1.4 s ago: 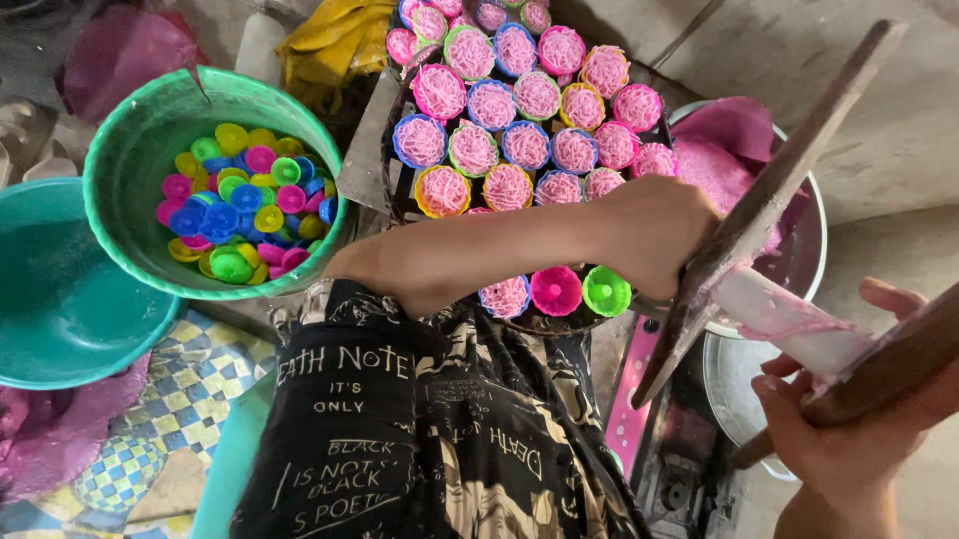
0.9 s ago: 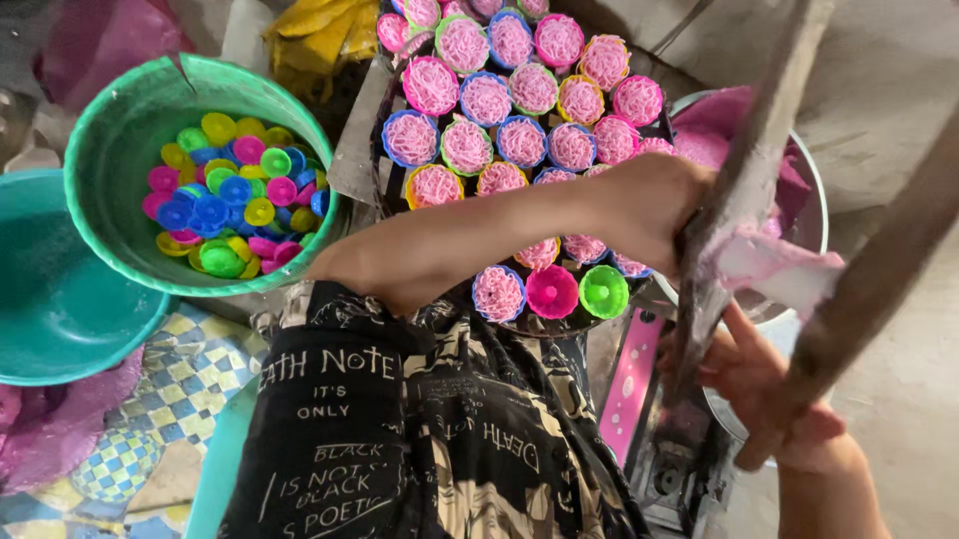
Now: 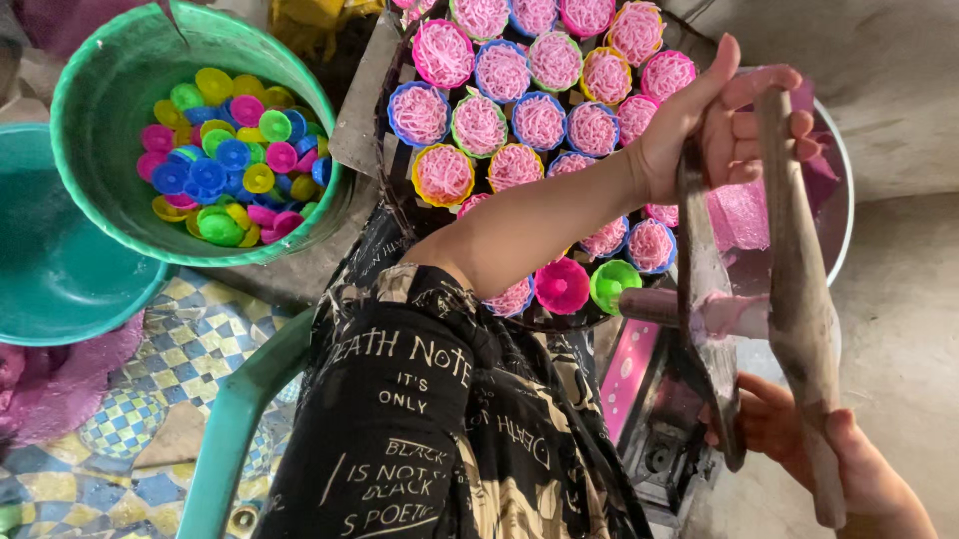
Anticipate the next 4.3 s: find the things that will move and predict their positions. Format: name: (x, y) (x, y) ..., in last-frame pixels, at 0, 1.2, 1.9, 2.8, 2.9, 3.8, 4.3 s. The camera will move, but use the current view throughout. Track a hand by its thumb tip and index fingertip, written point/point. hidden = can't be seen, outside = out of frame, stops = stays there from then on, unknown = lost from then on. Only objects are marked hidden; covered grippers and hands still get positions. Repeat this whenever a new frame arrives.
wooden dough press: (764, 307) (725, 292) (703, 291) (635, 286) (630, 292) (878, 303) (742, 240)
left hand: (716, 41)/(798, 77) (684, 22)/(728, 79) (636, 4)/(695, 54) (524, 35)/(597, 60) (514, 43)/(585, 74) (379, 16)/(461, 4) (164, 127)/(190, 122)
right hand: (847, 411)/(721, 384) (764, 398)/(729, 376) (804, 379)/(710, 353) (722, 353)/(698, 368) (715, 360)/(692, 370) (814, 383)/(784, 359) (693, 261)/(692, 271)

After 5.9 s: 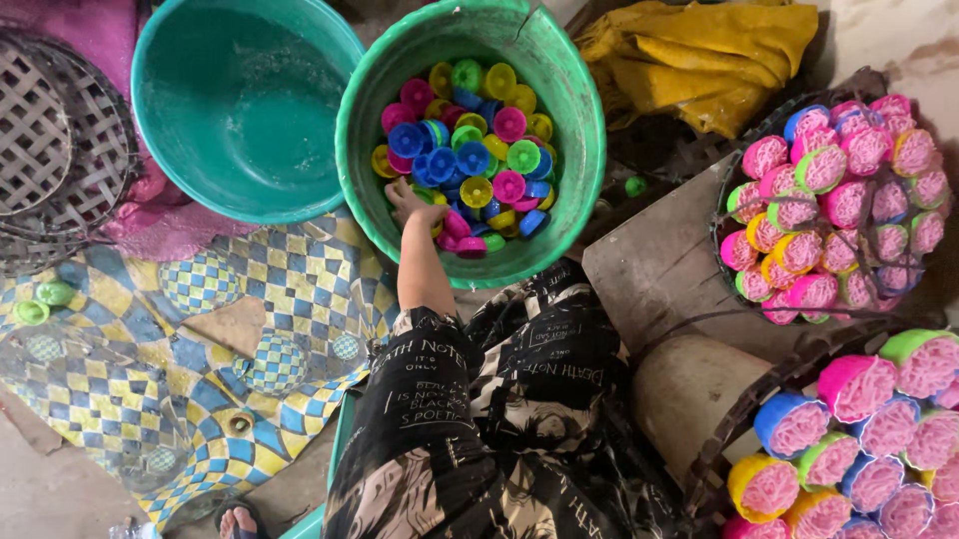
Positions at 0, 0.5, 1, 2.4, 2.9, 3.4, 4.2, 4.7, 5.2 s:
left hand: (459, 198)/(393, 160) (475, 195)/(411, 165) (483, 196)/(440, 160) outside outside outside outside outside outside

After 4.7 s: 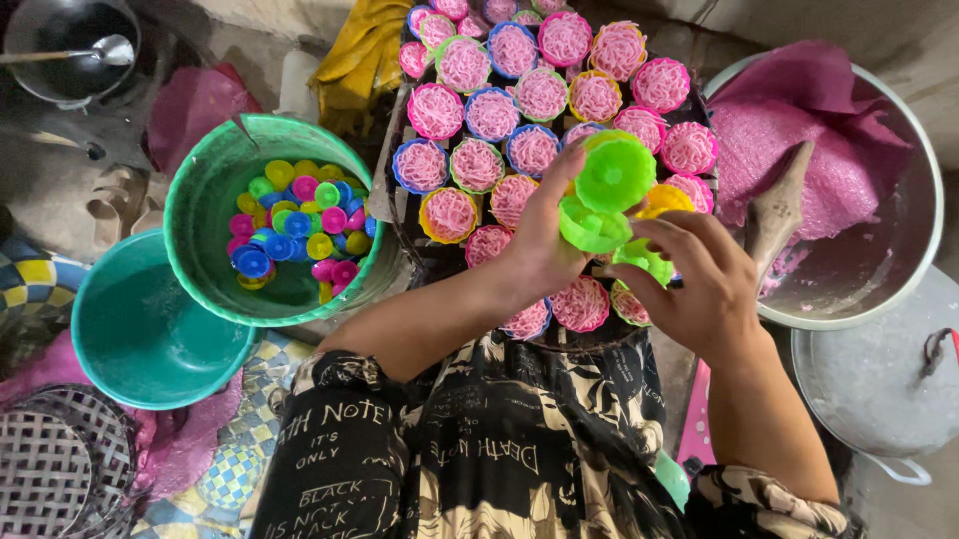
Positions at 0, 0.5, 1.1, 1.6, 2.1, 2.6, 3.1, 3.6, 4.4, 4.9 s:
green plastic mold: (593, 226) (589, 274) (579, 277) stops
green plastic mold: (614, 172) (538, 139) (576, 164) (499, 199) (523, 272) (509, 262) stops
green plastic mold: hidden hidden hidden hidden hidden hidden (469, 172) (483, 174) (488, 201) (488, 215)
yellow plastic mold: hidden hidden hidden (502, 156) (427, 128) (470, 178) (494, 213) (487, 208) (464, 185) (447, 155)
yellow plastic mold: hidden hidden hidden hidden hidden (446, 159) (439, 138) (406, 150) (404, 138) (407, 104)
left hand: (568, 149)/(606, 144) (493, 134)/(543, 118) (525, 151)/(554, 126) (465, 158)/(486, 137) (381, 121)/(411, 95) (425, 146)/(455, 128) (425, 128)/(435, 102) (438, 170)/(400, 107) (441, 169)/(388, 101) (433, 135)/(390, 68)
right hand: (620, 265)/(643, 231) (600, 313)/(599, 301) (603, 229)/(621, 190) (543, 181)/(546, 173) (543, 249)/(539, 234) (502, 149)/(501, 134) (514, 195)/(513, 178) (513, 191)/(517, 178) (503, 163)/(506, 143) (519, 192)/(513, 178)

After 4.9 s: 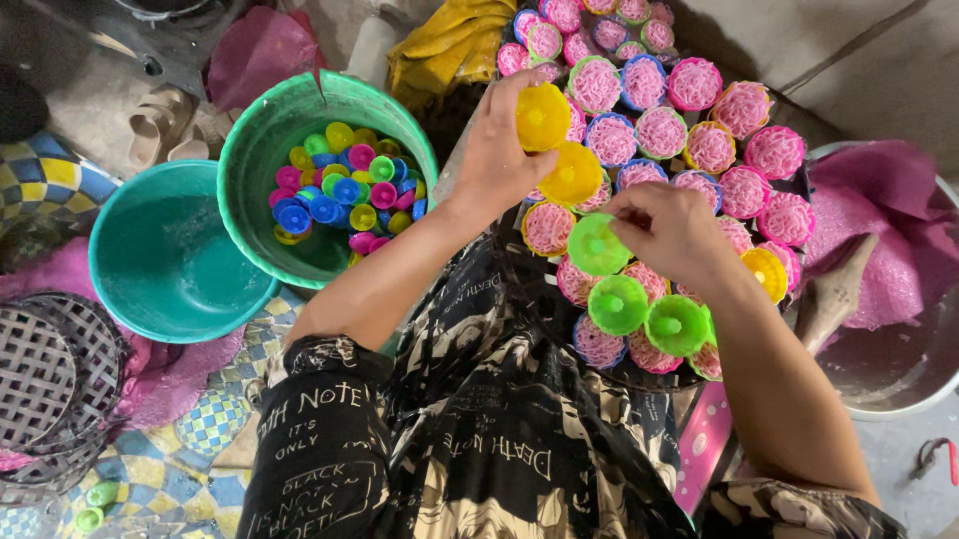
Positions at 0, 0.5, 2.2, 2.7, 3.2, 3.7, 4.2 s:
green plastic basin of molds: (327, 180) (327, 180) (327, 180) (328, 161) (256, 145) (304, 181) (310, 226)
yellow plastic mold: (541, 117) (568, 133) (583, 124) stops
left hand: (550, 151)/(536, 78) (567, 163)/(571, 95) (298, 139)/(241, 150) (316, 242)/(316, 257) (234, 281)/(229, 281) (201, 399)/(193, 379) (165, 442)/(154, 415)
right hand: (618, 225)/(615, 211) (621, 209)/(632, 191) unknown

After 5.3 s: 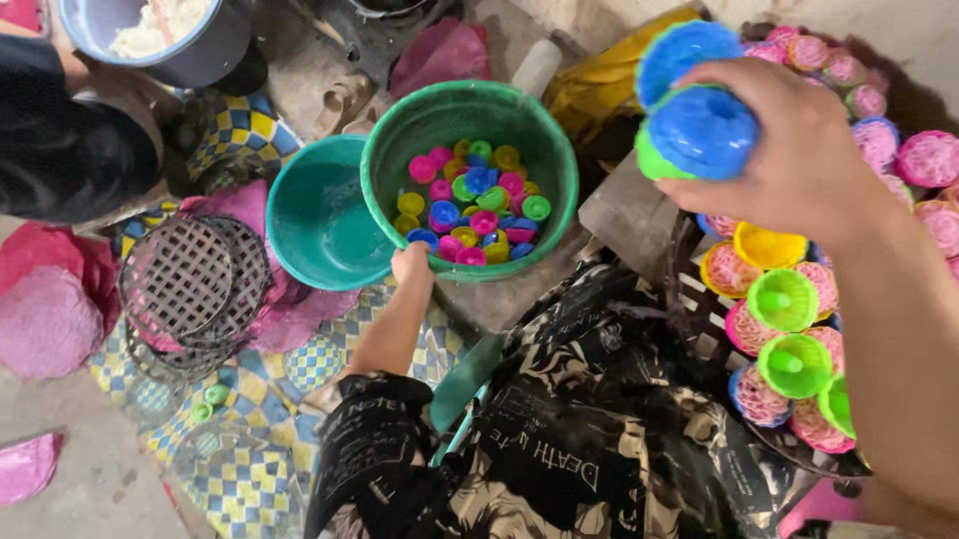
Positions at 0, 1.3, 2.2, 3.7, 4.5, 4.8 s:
blue plastic mold: (701, 132) outside outside outside stops
blue plastic mold: hidden outside (940, 241) outside outside outside
green plastic mold: hidden hidden hidden (948, 232) outside outside
blue plastic mold: (686, 57) outside outside (947, 153) outside (946, 122)
left hand: (426, 238)/(414, 238) (941, 162)/outside (941, 169)/outside outside outside outside
right hand: (673, 190)/(692, 89) outside outside outside outside outside

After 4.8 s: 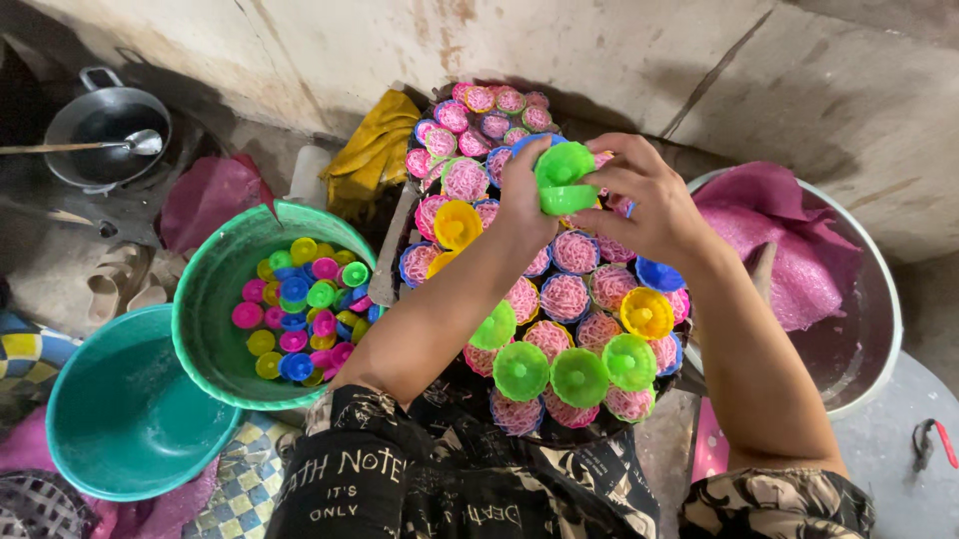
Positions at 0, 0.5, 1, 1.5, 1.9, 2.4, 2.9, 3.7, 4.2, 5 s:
green plastic mold: (568, 198) (577, 206) (609, 181) (600, 187) (600, 187) (600, 187) (600, 187) (600, 187) (600, 187) hidden
green plastic mold: (565, 165) (552, 155) (527, 146) (549, 154) (566, 163) (563, 168) (563, 168) (563, 168) (563, 168) hidden
green plastic mold: hidden hidden hidden hidden (505, 151) (518, 164) (530, 176) (532, 168) stops
blue plastic mold: (532, 145) (510, 154) (489, 139) (525, 133) (495, 128) (527, 146) (531, 154) (494, 185) stops
left hand: (548, 138)/(562, 145) (523, 139)/(543, 143) (501, 133)/(515, 133) (535, 123)/(526, 120) (486, 118)/(489, 115) (527, 132)/(520, 118) (489, 147)/(484, 143) (454, 207)/(457, 189) (372, 179)/(357, 159) (357, 318)/(318, 288)
right hand: (583, 217)/(582, 182) (616, 201)/(608, 190) (611, 204)/(620, 201) (577, 135)/(575, 114) (587, 146)/(587, 139) (549, 140)/(550, 127) (552, 141)/(549, 130) (515, 179)/(518, 167) (614, 157)/(617, 150) (454, 349)/(457, 343)

